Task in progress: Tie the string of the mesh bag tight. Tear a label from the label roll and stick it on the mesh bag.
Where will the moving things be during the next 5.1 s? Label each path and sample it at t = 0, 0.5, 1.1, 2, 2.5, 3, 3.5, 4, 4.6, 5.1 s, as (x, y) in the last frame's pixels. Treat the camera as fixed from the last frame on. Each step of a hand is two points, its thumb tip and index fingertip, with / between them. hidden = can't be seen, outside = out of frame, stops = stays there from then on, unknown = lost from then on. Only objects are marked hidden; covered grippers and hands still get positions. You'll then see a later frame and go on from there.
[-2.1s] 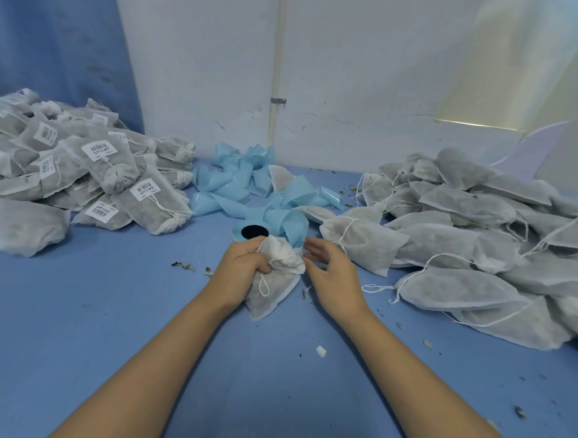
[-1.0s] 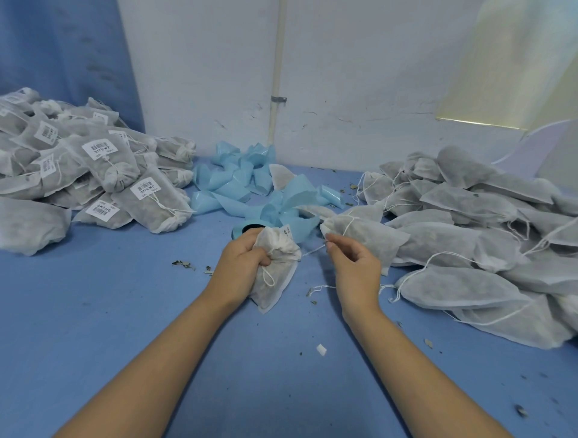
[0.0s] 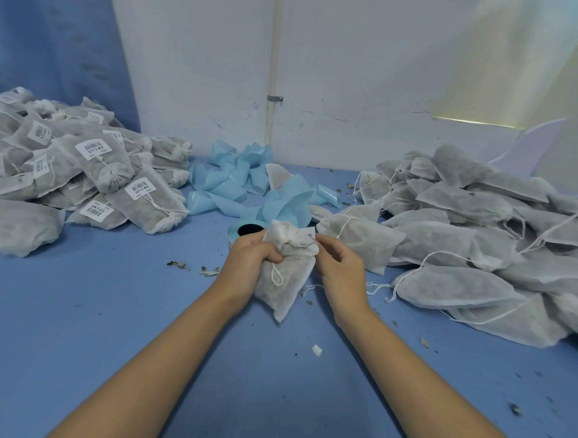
white mesh drawstring bag: (286, 268) (272, 231) (272, 217) (303, 210) (276, 198) (173, 171) stops
white mesh drawstring bag: (363, 239) (363, 239) (363, 239) (363, 239) (363, 239) (358, 234) (352, 233) (313, 234) (301, 208) (322, 234)
white barcode label: (312, 235) (321, 230) (283, 241) (303, 231) (276, 208) hidden hidden hidden hidden hidden
left hand: (278, 260)/(282, 257) (267, 224)/(271, 209) (272, 209)/(268, 194) (295, 226)/(299, 226) (268, 208)/(270, 222) (270, 215)/(275, 201) (295, 238)/(307, 232) (287, 220)/(294, 243) (268, 197)/(273, 205) (284, 230)/(289, 206)
right hand: (309, 239)/(307, 233) (327, 232)/(328, 232) (281, 245)/(282, 252) (300, 232)/(305, 223) (308, 225)/(310, 221) (336, 251)/(349, 212) (351, 239)/(353, 225) (326, 245)/(316, 225) (334, 240)/(336, 226) (323, 244)/(316, 234)

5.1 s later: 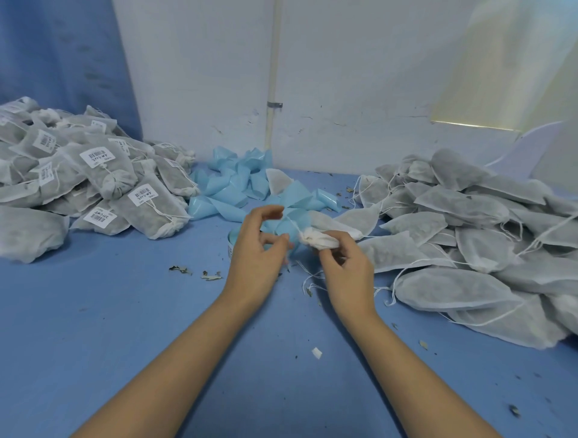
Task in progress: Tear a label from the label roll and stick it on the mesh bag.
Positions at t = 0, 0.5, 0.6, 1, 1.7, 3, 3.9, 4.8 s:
white mesh drawstring bag: (321, 238) (320, 231) (321, 231) (328, 230) (331, 230) (317, 229) (318, 249) (311, 243)
left hand: (283, 235)/(288, 211) (299, 248)/(296, 262) (299, 252)/(306, 261) (302, 260)/(313, 244) (291, 260)/(302, 246) (300, 253)/(301, 254) (295, 247)/(300, 253) (292, 248)/(296, 253)
right hand: (322, 247)/(316, 238) (322, 243)/(332, 214) (320, 244)/(338, 217) (306, 254)/(298, 265) (314, 245)/(309, 240) (316, 265)/(308, 236) (312, 248)/(311, 239) (298, 258)/(300, 262)

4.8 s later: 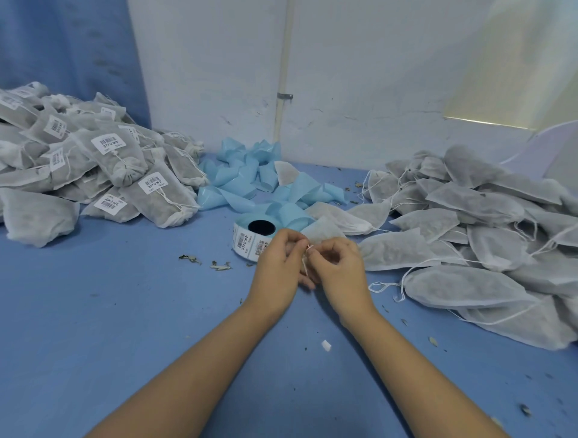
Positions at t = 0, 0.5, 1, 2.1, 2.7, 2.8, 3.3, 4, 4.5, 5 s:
white mesh drawstring bag: (323, 236) (319, 235) (319, 237) (319, 237) (299, 220) (301, 220) (293, 210) (270, 256) (272, 258) (279, 264)
left hand: (302, 240)/(307, 245) (309, 240)/(316, 243) (308, 239)/(314, 243) (299, 248)/(303, 236) (270, 203)/(277, 187) (275, 206)/(286, 192) (303, 211)/(268, 191) (256, 245)/(269, 239) (251, 243)/(263, 240) (264, 254)/(273, 261)
right hand: (308, 250)/(310, 255) (319, 243)/(311, 248) (328, 242)/(326, 245) (346, 239)/(343, 238) (322, 232)/(332, 234) (323, 232)/(333, 235) (316, 231)/(325, 235) (292, 252)/(287, 230) (326, 243)/(320, 246) (335, 242)/(328, 230)

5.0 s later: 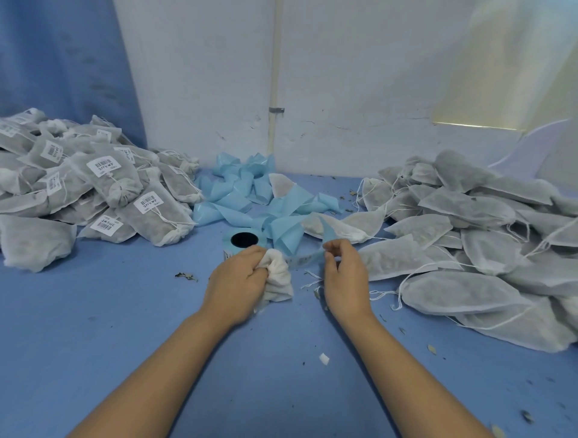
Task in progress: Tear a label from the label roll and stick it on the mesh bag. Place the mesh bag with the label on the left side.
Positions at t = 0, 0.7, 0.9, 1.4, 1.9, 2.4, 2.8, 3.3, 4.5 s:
white mesh drawstring bag: (275, 278) (273, 283) (273, 284) (273, 282) (280, 277) (270, 237) (259, 227) (267, 226) (294, 227)
white barcode label: hidden (292, 266) (291, 266) (289, 258) (310, 240) (319, 241) (288, 244) (285, 250) (296, 245)
left hand: (260, 268)/(268, 275) (263, 272)/(278, 277) (263, 274)/(279, 276) (262, 272)/(278, 271) (269, 267)/(287, 249) (272, 239)/(262, 219) (267, 224)/(253, 213) (274, 223)/(265, 215) (290, 237)/(290, 255)
right hand: (330, 252)/(323, 241) (299, 262)/(295, 254) (298, 262)/(295, 256) (313, 254)/(306, 252) (320, 248)/(317, 239) (322, 242)/(325, 239) (287, 247)/(288, 247) (281, 248)/(283, 256) (303, 240)/(301, 237)

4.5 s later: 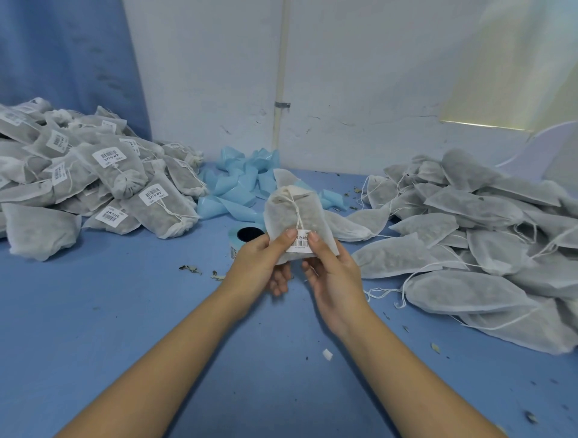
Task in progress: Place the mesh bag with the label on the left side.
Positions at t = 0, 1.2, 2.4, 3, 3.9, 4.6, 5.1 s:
white mesh drawstring bag: (392, 256) (407, 254) (372, 235) (360, 234) (346, 229) (343, 226) (332, 219)
left hand: (295, 232)/(295, 250) (353, 265)/(350, 261) (300, 235)/(307, 238) (324, 248)/(329, 248) (320, 262)/(330, 243) (316, 259)/(319, 251) (314, 242)/(310, 245)
right hand: (308, 235)/(306, 232) (364, 254)/(359, 244) (355, 236)/(349, 249) (341, 237)/(334, 254) (323, 254)/(320, 254) (332, 241)/(327, 240) (336, 242)/(334, 250)

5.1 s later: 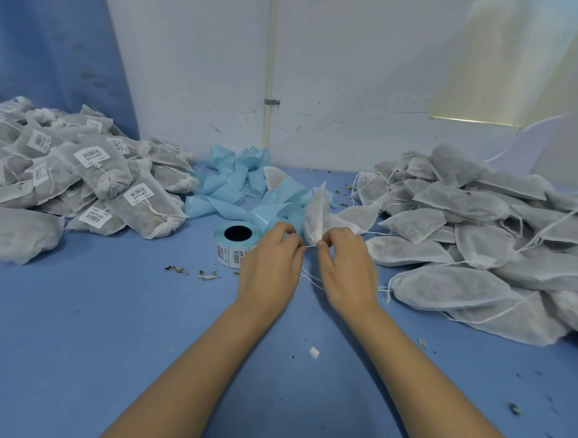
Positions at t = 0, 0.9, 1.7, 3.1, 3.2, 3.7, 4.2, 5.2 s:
white mesh drawstring bag: (317, 216) (319, 225) (318, 226) (316, 227) (316, 227) (301, 237) (289, 234) (281, 226)
left hand: (301, 240)/(297, 243) (315, 257)/(321, 255) (297, 241)/(304, 243) (296, 245)/(303, 250) (296, 245)/(303, 249) (296, 245)/(289, 237) (267, 232)/(271, 208) (293, 224)/(264, 215)
right hand: (324, 239)/(322, 247) (325, 241)/(319, 228) (303, 251)/(301, 253) (324, 238)/(322, 240) (324, 238)/(322, 239) (315, 236)/(312, 238) (314, 242)/(327, 240) (301, 239)/(310, 242)

